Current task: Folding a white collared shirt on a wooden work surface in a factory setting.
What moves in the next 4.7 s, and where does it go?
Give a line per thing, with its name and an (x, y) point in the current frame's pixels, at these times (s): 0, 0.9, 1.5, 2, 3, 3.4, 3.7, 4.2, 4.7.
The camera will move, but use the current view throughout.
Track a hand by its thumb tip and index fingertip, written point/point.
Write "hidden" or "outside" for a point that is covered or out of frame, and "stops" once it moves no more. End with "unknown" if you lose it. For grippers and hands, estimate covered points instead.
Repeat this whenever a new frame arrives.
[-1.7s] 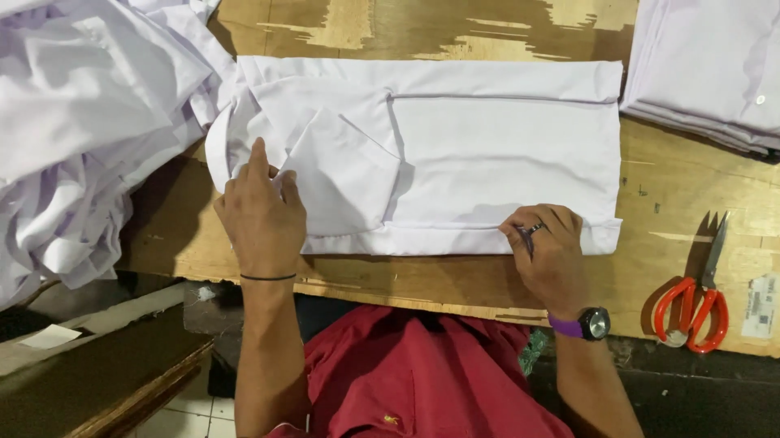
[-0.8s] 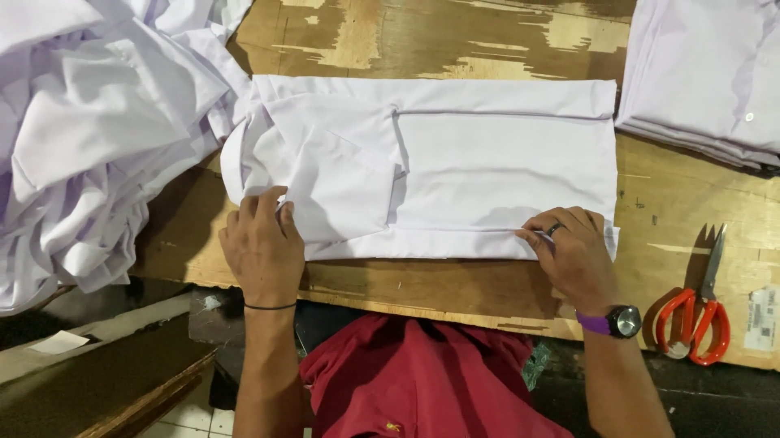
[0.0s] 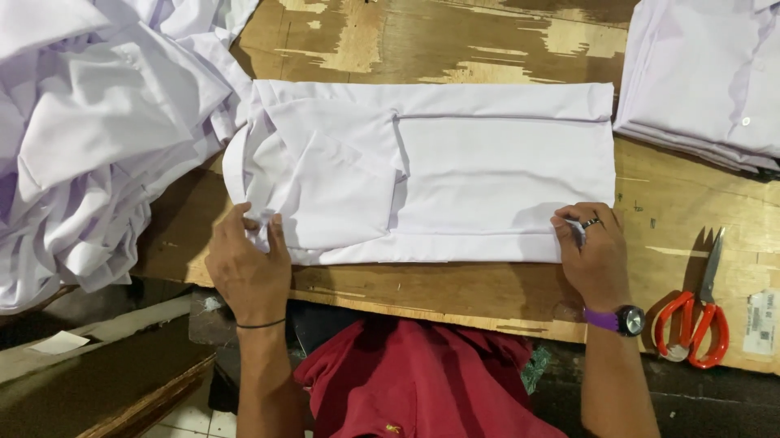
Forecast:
white collared shirt: (422, 173) (426, 176) (417, 174) (406, 163) (391, 150) (398, 153) (388, 155) (400, 161) (404, 168)
left hand: (272, 217)/(250, 207) (250, 249)/(253, 261) (258, 198)/(235, 205) (241, 192)/(235, 202) (226, 194)/(238, 209) (230, 204)/(236, 215) (219, 204)/(236, 227) (250, 233)/(247, 231) (237, 244)/(225, 236)
right hand: (556, 215)/(561, 218) (566, 216)/(564, 197) (271, 101)/(256, 94) (250, 122)/(246, 115) (242, 118)/(256, 103) (236, 113)/(262, 93) (201, 95)/(253, 91) (249, 68)/(270, 82) (268, 48)/(278, 56)

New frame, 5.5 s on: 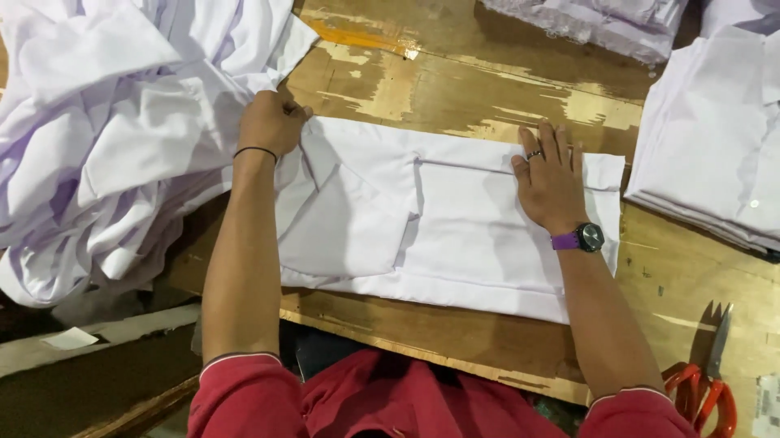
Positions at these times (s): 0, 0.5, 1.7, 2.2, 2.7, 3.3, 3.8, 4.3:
white collared shirt: (439, 219) (452, 202) (483, 205) (480, 220) (479, 213) (469, 235) (472, 238) (470, 219)
left hand: (304, 113)/(301, 115) (359, 52)/(348, 66) (354, 112)/(341, 68) (391, 226)/(390, 194) (390, 353)/(367, 316) (357, 385)/(362, 343) (405, 100)/(401, 106) (410, 47)/(405, 52)
right hand: (515, 155)/(524, 131) (549, 180)/(566, 172) (621, 257)/(627, 277) (555, 347)/(567, 326) (532, 379)/(570, 351) (521, 409)/(554, 370) (596, 123)/(586, 125) (576, 76)/(589, 69)

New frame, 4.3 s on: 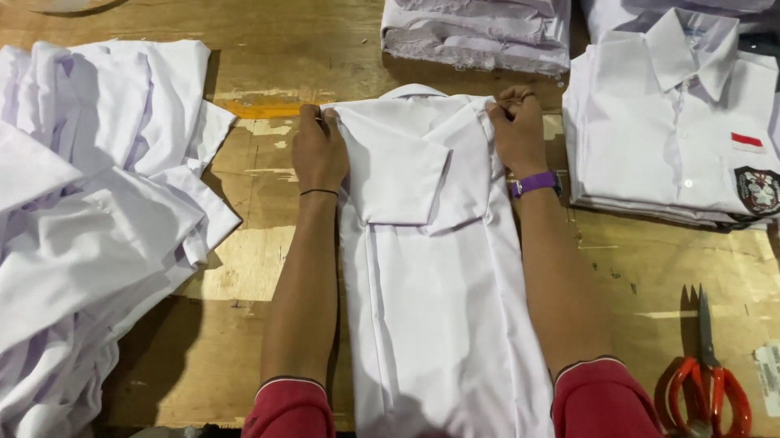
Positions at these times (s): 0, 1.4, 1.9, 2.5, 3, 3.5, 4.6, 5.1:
white collared shirt: (433, 262) (437, 249) (436, 251) (433, 249) (434, 247) stops
left hand: (327, 112)/(324, 117) (352, 98)/(345, 105) (318, 115)/(323, 99) (329, 99)/(331, 98) (346, 108)/(338, 90) (331, 92)/(325, 101) stops
right hand: (493, 103)/(503, 95) (475, 81)/(475, 94) (494, 76)/(493, 77) (499, 80)/(501, 75) (495, 93)/(504, 92) (491, 88)/(497, 75) (494, 88)/(502, 73) (496, 87)/(504, 73)

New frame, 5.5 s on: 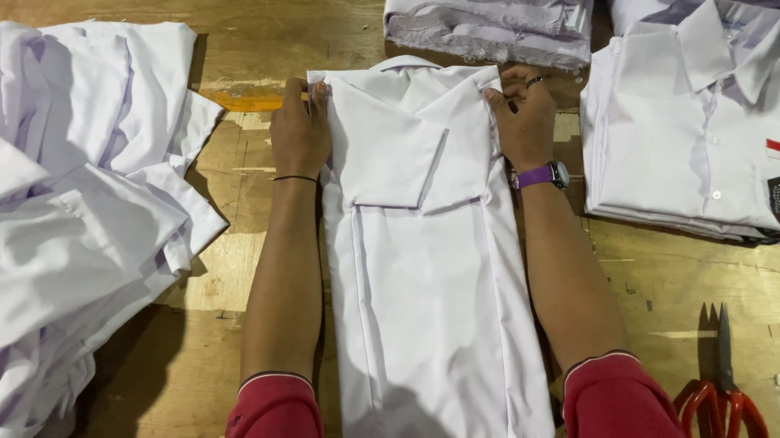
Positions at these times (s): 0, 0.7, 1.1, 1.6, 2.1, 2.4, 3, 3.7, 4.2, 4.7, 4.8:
white collared shirt: (424, 243) (426, 242) (427, 242) (425, 243) (424, 261) (424, 261) (430, 309) (425, 255) (419, 172) stops
left hand: (319, 85)/(312, 98) (318, 86)/(301, 69) (315, 86)/(297, 73) (320, 90)/(282, 65) (341, 416)/(327, 369) outside/(376, 417) outside (294, 331)/(306, 319) (324, 107)/(307, 135) (324, 109)/(318, 125) (323, 111)/(320, 124)
right hand: (487, 90)/(502, 80) (483, 90)/(500, 81) (484, 91)/(499, 81) (493, 89)/(503, 81) (546, 344)/(550, 287) outside/(516, 398) outside (621, 330)/(615, 299) (518, 102)/(505, 89) (487, 89)/(486, 75) (482, 90)/(482, 75)

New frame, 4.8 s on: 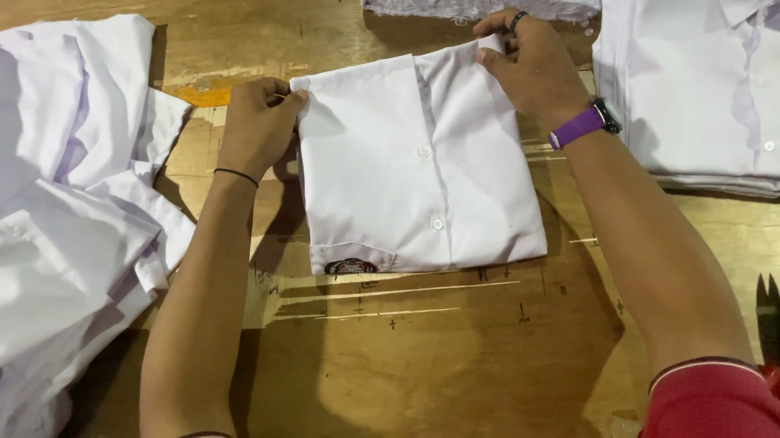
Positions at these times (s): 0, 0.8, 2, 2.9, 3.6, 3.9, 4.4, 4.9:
white collared shirt: (417, 162) (417, 169) (413, 184) (413, 197) (406, 188) (410, 194) (413, 192) (411, 200)
left hand: (300, 94)/(298, 110) (325, 278)/(335, 274) (331, 309)/(326, 308) (323, 328)/(320, 325) (441, 270)/(430, 215) (439, 261)/(428, 209) (389, 234)/(369, 188) (406, 255)/(384, 200)
right hand: (480, 51)/(478, 33) (538, 236)/(538, 230) (525, 250)/(535, 244) (526, 255)/(542, 262) (502, 257)/(501, 248) (555, 206)/(565, 210) (508, 247)/(508, 244) (564, 213)/(559, 203)

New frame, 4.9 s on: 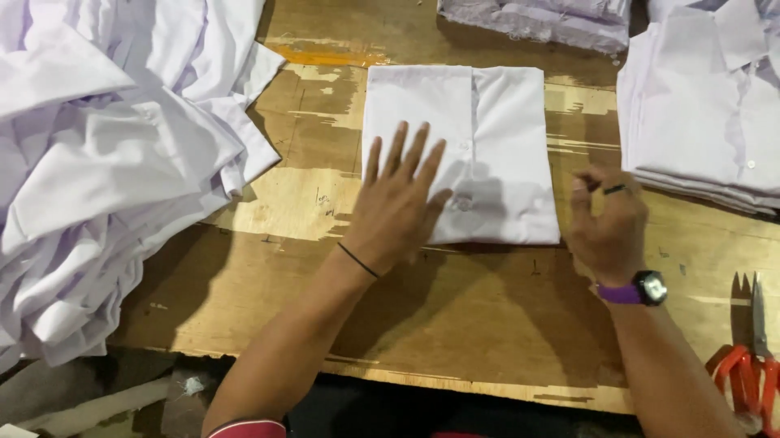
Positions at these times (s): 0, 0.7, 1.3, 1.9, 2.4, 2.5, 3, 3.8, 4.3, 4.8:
white collared shirt: (458, 156) (458, 156) (458, 156) (460, 148) (464, 147) (465, 148) (462, 151) (461, 154) (461, 151) (483, 149)
left hand: (451, 190)/(442, 143) (446, 208)/(426, 164) (369, 109)/(363, 110) (373, 89)/(367, 92) (377, 82)/(374, 80) (379, 82)/(368, 72) (372, 90)/(371, 93) (385, 106)/(364, 91) (390, 105)/(377, 85) (475, 59)/(515, 56)
right hand: (582, 182)/(578, 175) (448, 262)/(445, 214) (556, 122)/(557, 109) (541, 102)/(544, 105) (542, 96)/(548, 81) (544, 96)/(549, 76) (531, 108)/(549, 91) (532, 108)/(557, 84) (533, 93)/(542, 72) (473, 110)/(503, 86)

